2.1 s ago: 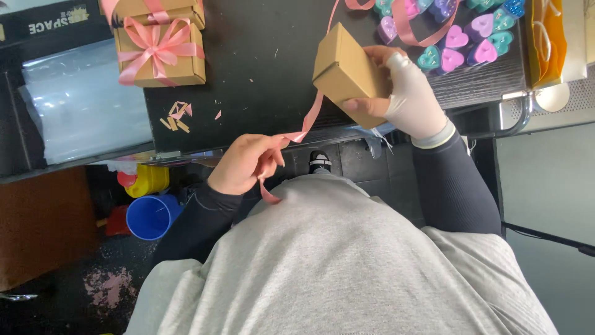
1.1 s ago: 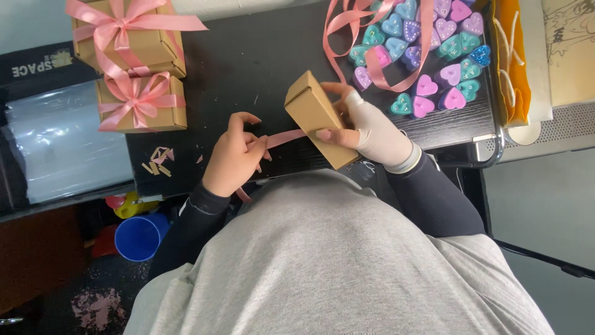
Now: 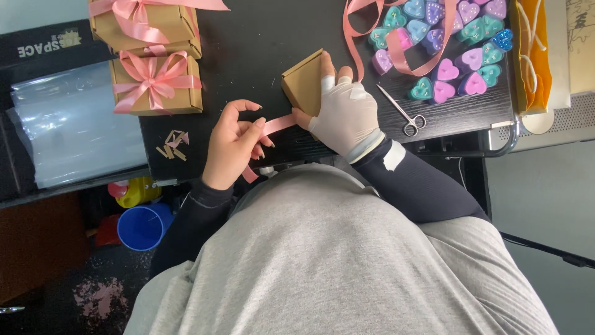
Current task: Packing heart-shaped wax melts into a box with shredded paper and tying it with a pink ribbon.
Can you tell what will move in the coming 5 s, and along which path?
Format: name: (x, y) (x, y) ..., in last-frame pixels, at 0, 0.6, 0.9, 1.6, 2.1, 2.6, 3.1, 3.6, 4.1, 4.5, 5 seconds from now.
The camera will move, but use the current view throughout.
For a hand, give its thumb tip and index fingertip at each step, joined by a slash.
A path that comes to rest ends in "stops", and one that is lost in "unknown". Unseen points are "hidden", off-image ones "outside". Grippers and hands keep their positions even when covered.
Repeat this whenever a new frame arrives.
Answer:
small brown cardboard box: (309, 86) (314, 92) (305, 101) (294, 125) (297, 127) (297, 122) (298, 123) (298, 122) (303, 123) (296, 123) (301, 121)
long pink satin ribbon: (281, 123) (264, 131) (241, 132) (358, 102) (326, 100) (333, 112) (345, 119) (353, 119) (345, 126) (339, 133) (332, 120)
left hand: (260, 120)/(257, 108) (210, 155)/(226, 146) (178, 135)/(192, 130) (367, 91)/(368, 61) (323, 163)/(279, 91) (293, 167)/(313, 105) (323, 174)/(319, 108) (321, 159)/(327, 113) (322, 162)/(330, 119) (310, 163)/(323, 121) (306, 166)/(327, 128)
right hand: (296, 117)/(330, 51) (296, 118)/(337, 50) (290, 129)/(330, 61) (315, 109)/(312, 96) (317, 102)/(313, 98) (344, 110)/(336, 105) (426, 101)/(414, 104) (450, 98)/(453, 103) (371, 95)/(369, 85) (336, 117)/(338, 101) (325, 94)/(350, 105)

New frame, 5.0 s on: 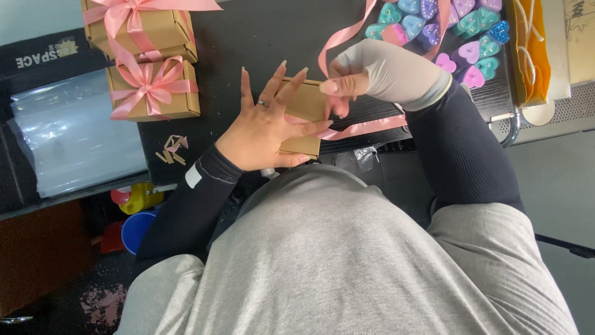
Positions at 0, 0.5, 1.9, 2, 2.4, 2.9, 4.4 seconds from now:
small brown cardboard box: (302, 118) (300, 140) (307, 99) (316, 107) (330, 113) (331, 116) (326, 112)
long pink satin ribbon: (333, 116) (317, 126) (323, 95) (327, 95) (328, 97) (342, 104) (327, 112)
left hand: (308, 163)/(328, 124) (310, 160)/(329, 133) (282, 113)/(288, 93) (286, 113)/(294, 91) (308, 102)/(323, 72) (307, 105)/(326, 79) (325, 138)/(307, 151)
right hand: (325, 90)/(350, 101) (296, 104)/(293, 105) (343, 70)/(335, 77) (353, 58)/(348, 71) (377, 41)/(370, 61) (391, 65)/(400, 43) (339, 104)/(354, 70)

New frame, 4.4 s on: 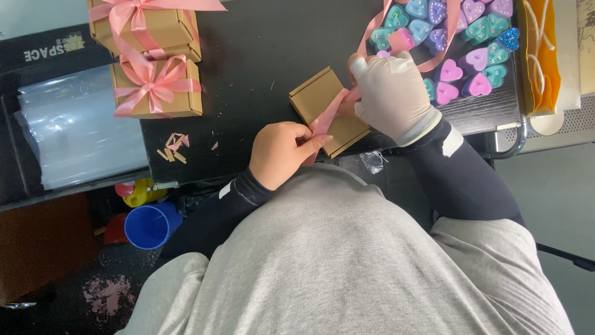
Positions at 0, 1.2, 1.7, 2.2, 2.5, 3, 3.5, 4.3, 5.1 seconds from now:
small brown cardboard box: (329, 112) (319, 96) (323, 97) (322, 97) (327, 95) (327, 99) (332, 98) (340, 97) (353, 104)
long pink satin ribbon: (330, 112) (325, 86) (330, 91) (328, 85) (333, 76) (334, 90) (340, 105) (349, 107) (359, 120)
left hand: (328, 138)/(310, 150) (308, 125)/(314, 141) (287, 126)/(288, 130) (271, 107)/(276, 121) (270, 94)/(273, 110) (282, 114)/(279, 131) (276, 131)/(288, 131) (278, 130)/(274, 142) (297, 144)/(299, 136)
right hand: (342, 103)/(359, 69) (329, 90)/(356, 77) (345, 86)/(362, 81) (341, 75)/(363, 78) (344, 64)/(369, 71) (354, 84)/(367, 86) (350, 111)/(370, 116) (363, 106)/(377, 110) (373, 120)/(387, 125)

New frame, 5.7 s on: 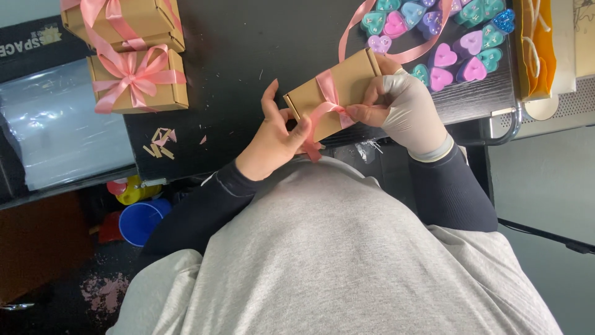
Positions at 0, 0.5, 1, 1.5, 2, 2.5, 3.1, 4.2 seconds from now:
small brown cardboard box: (333, 96) (331, 97) (325, 110) (314, 129) (299, 146) (305, 90) (267, 37) (255, 72)
long pink satin ribbon: (335, 107) (333, 116) (333, 126) (320, 145) (306, 164) (303, 99) (284, 40) (309, 100)
left hand: (308, 121)/(275, 87) (308, 137)/(269, 90) (303, 139)/(302, 100) (287, 151)/(290, 123) (267, 170)/(279, 135) (285, 137)/(298, 104) (284, 87)/(277, 75) (259, 107)/(222, 79)
right hand: (350, 114)/(365, 114) (348, 116)/(364, 116) (349, 123)/(365, 123) (369, 117)/(386, 113) (366, 104)/(387, 101) (322, 91)/(317, 64) (306, 118)/(297, 119) (438, 67)/(442, 68)

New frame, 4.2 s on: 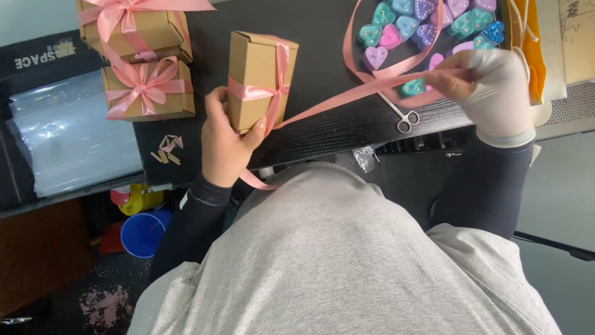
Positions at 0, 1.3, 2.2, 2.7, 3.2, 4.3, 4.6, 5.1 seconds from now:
small brown cardboard box: (261, 84) (288, 93) (307, 125) (305, 121) (307, 117) (315, 112) (318, 117) (315, 112)
long pink satin ribbon: (311, 111) (303, 105) (317, 140) (317, 131) (317, 129) (322, 118) (316, 116) (318, 111)
left hand: (264, 117)/(229, 90) (283, 123)/(254, 98) (292, 145)/(286, 114) (286, 140)/(286, 115) (287, 139)/(287, 104) (299, 135)/(269, 127) (296, 136)/(276, 127) (298, 134)/(320, 106)
right hand: (433, 81)/(438, 82) (325, 145)/(334, 132) (352, 124)/(366, 112) (356, 102)/(374, 102) (357, 98)/(377, 100) (345, 72)/(360, 68) (334, 63)/(351, 54) (336, 64)/(346, 51)

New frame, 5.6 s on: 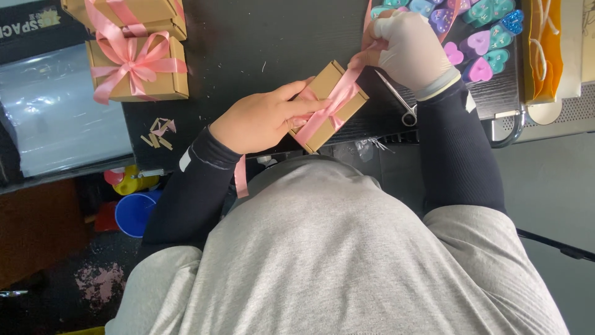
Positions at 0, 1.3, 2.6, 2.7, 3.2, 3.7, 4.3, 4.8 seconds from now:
small brown cardboard box: (325, 106) (316, 96) (313, 88) stops
long pink satin ribbon: (333, 102) (331, 84) (319, 81) stops
left hand: (306, 121)/(328, 105) (326, 112)/(321, 100) (314, 93)/(309, 94) (313, 91)/(309, 93) (312, 88)/(308, 91) (312, 87)/(308, 92) (309, 83)/(304, 86) (311, 85)/(306, 90)
right hand: (357, 65)/(371, 50) (322, 124)/(342, 96) (319, 113)/(326, 95) (317, 114)/(324, 96) (324, 112)/(329, 103) (315, 111)/(322, 95) (321, 123)/(330, 107) (321, 112)/(326, 102)

